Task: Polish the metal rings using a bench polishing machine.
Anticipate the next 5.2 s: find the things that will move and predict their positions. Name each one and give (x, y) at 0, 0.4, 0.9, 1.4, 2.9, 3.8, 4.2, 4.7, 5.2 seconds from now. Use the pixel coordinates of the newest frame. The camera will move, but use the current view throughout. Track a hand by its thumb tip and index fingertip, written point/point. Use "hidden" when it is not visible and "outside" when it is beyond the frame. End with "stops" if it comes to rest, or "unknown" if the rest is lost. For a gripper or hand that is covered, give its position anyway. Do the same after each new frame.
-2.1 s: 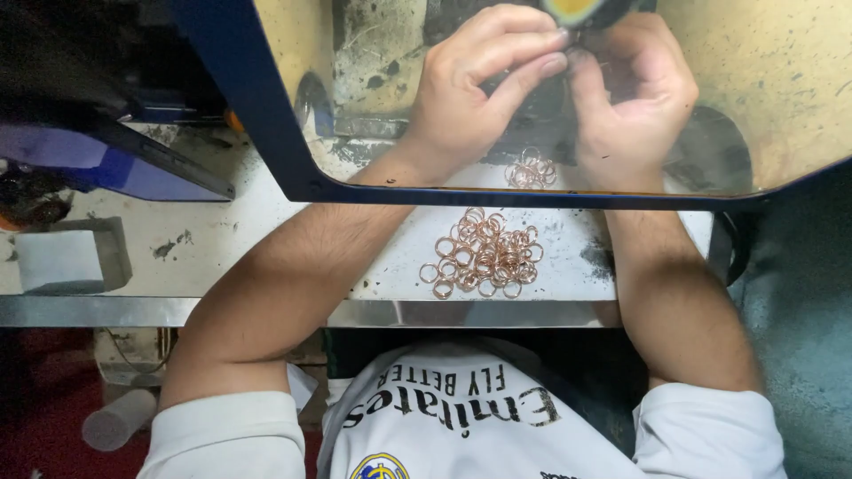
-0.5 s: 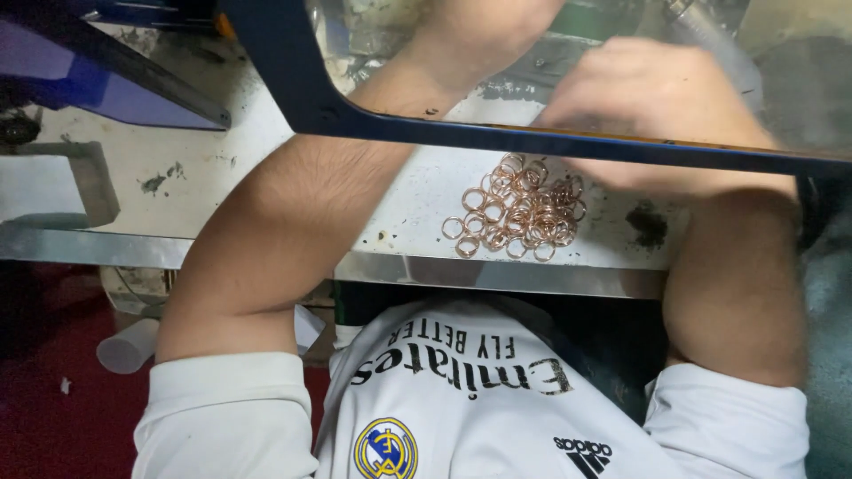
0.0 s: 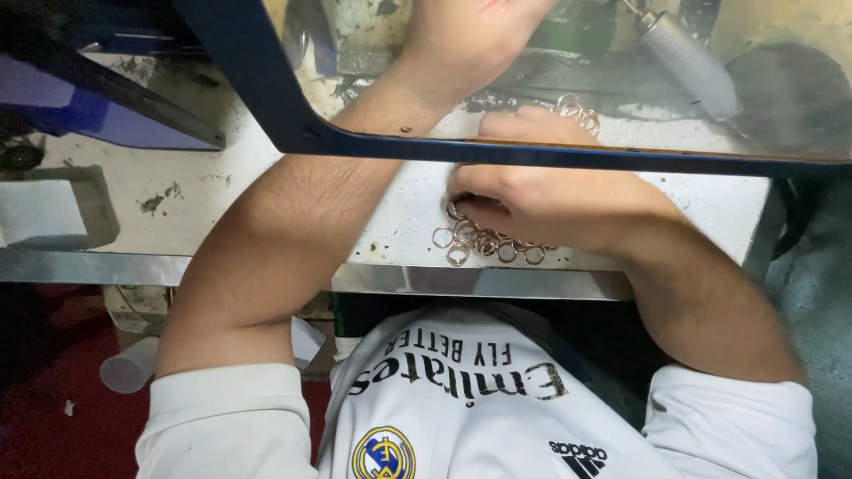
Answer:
rose-gold metal ring: hidden (479, 180) outside outside outside outside outside outside outside
right hand: (463, 204)/(462, 194) (496, 180)/(486, 160) outside (633, 3)/outside outside outside outside outside outside

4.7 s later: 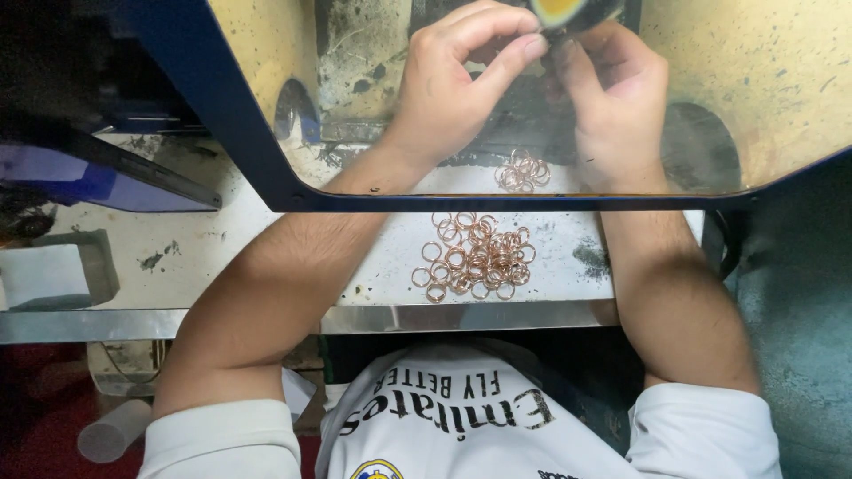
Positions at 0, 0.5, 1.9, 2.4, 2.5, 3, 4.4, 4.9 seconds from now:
rose-gold metal ring: (547, 36) (529, 21) (530, 24) (545, 32) (540, 21) (548, 28) (569, 59) (544, 29)
left hand: (539, 41)/(542, 36) (529, 34)/(536, 36) (526, 35)/(532, 36) (539, 39)/(543, 36) (534, 35)/(539, 34) (540, 37)/(541, 37) (557, 80)/(555, 60) (542, 36)/(535, 32)
right hand: (558, 40)/(556, 46) (545, 31)/(536, 42) (545, 34)/(540, 39) (556, 37)/(551, 51) (551, 35)/(547, 46) (558, 39)/(552, 47) (567, 57)/(564, 46) (544, 35)/(533, 33)

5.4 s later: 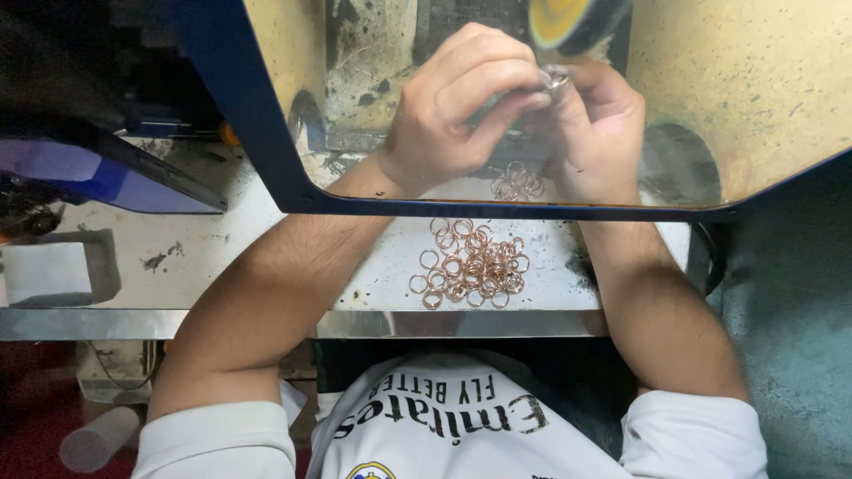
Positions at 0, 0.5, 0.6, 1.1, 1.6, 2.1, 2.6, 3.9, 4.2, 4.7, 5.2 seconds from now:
rose-gold metal ring: (555, 80) (556, 87) (553, 84) (554, 73) (549, 60) (558, 68) (555, 62) (553, 67) stops
left hand: (545, 92)/(540, 82) (540, 92)/(541, 83) (535, 84)/(536, 79) (538, 85)/(536, 70) (536, 75)/(543, 59) (538, 79)/(547, 64) (535, 77)/(544, 63) (540, 80)/(548, 65) stops
right hand: (554, 81)/(549, 82) (558, 86)/(558, 77) (555, 90)/(562, 79) (546, 82)/(555, 77) (545, 66)/(554, 70) (551, 70)/(555, 69) (553, 66)/(556, 68) (555, 74)/(560, 69) (556, 74)/(561, 70) (551, 72)/(559, 66) (547, 76)/(556, 65)

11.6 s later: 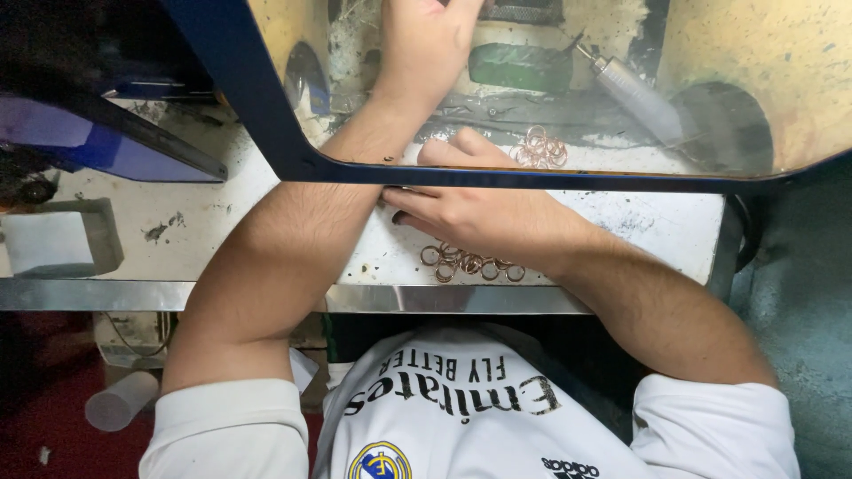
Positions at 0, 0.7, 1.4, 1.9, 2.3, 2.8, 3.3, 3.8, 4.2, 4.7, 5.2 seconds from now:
rose-gold metal ring: hidden (564, 36) (547, 27) (547, 21) (548, 17) (549, 10) (568, 28) (567, 30) (567, 29) (580, 24) outside
green polishing compound bar: (520, 67) hidden hidden (550, 18) outside (528, 66) hidden hidden hidden hidden hidden
left hand: outside/(434, 12) (555, 27)/(555, 35) (545, 22)/(549, 16) unknown
right hand: (390, 197)/(392, 189) (577, 31)/(570, 29) (545, 54)/(549, 22) (571, 39)/outside (611, 2)/outside (559, 41)/(566, 10) (567, 30)/(576, 16) (570, 35)/(578, 23) (583, 21)/(587, 17) (586, 15)/(593, 10) outside

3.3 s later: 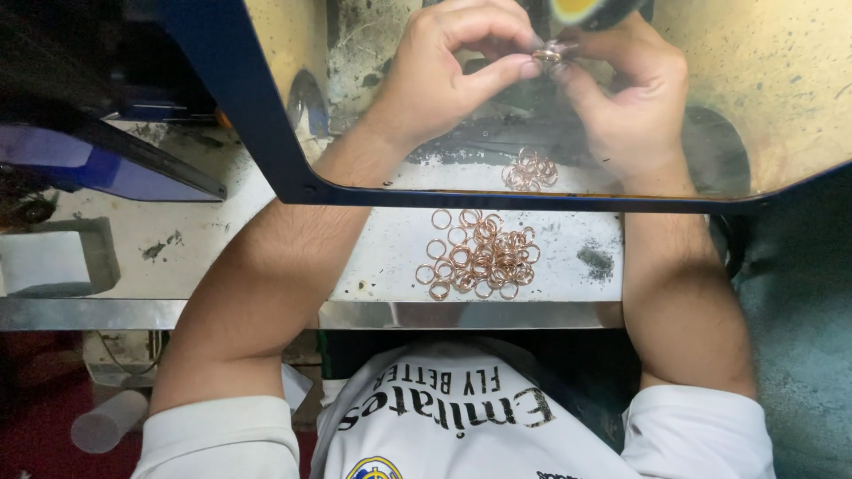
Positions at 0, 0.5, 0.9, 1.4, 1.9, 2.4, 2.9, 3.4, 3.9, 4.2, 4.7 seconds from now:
rose-gold metal ring: (550, 56) (549, 58) (550, 56) (561, 53) (548, 18) (549, 27) (550, 22) (560, 38) (565, 41) (559, 28) (558, 25)
left hand: (542, 63)/(536, 54) (537, 63)/(532, 60) (545, 72)/(541, 57) (553, 60)/(550, 55) (540, 23)/(544, 20) (541, 32)/(544, 36) (538, 26)/(540, 28) (545, 40)/(549, 34) (552, 46)/(550, 45) (552, 37)/(548, 37) (550, 32)/(548, 34)
right hand: (550, 57)/(558, 44) (552, 61)/(560, 51) (564, 48)/(568, 45) (567, 43)/(573, 39) (558, 26)/(554, 28) (554, 35)/(554, 22) (554, 28)/(548, 2) (558, 44)/(558, 36) (566, 36)/(556, 50) (561, 27)/(548, 26) (558, 27)/(543, 26)

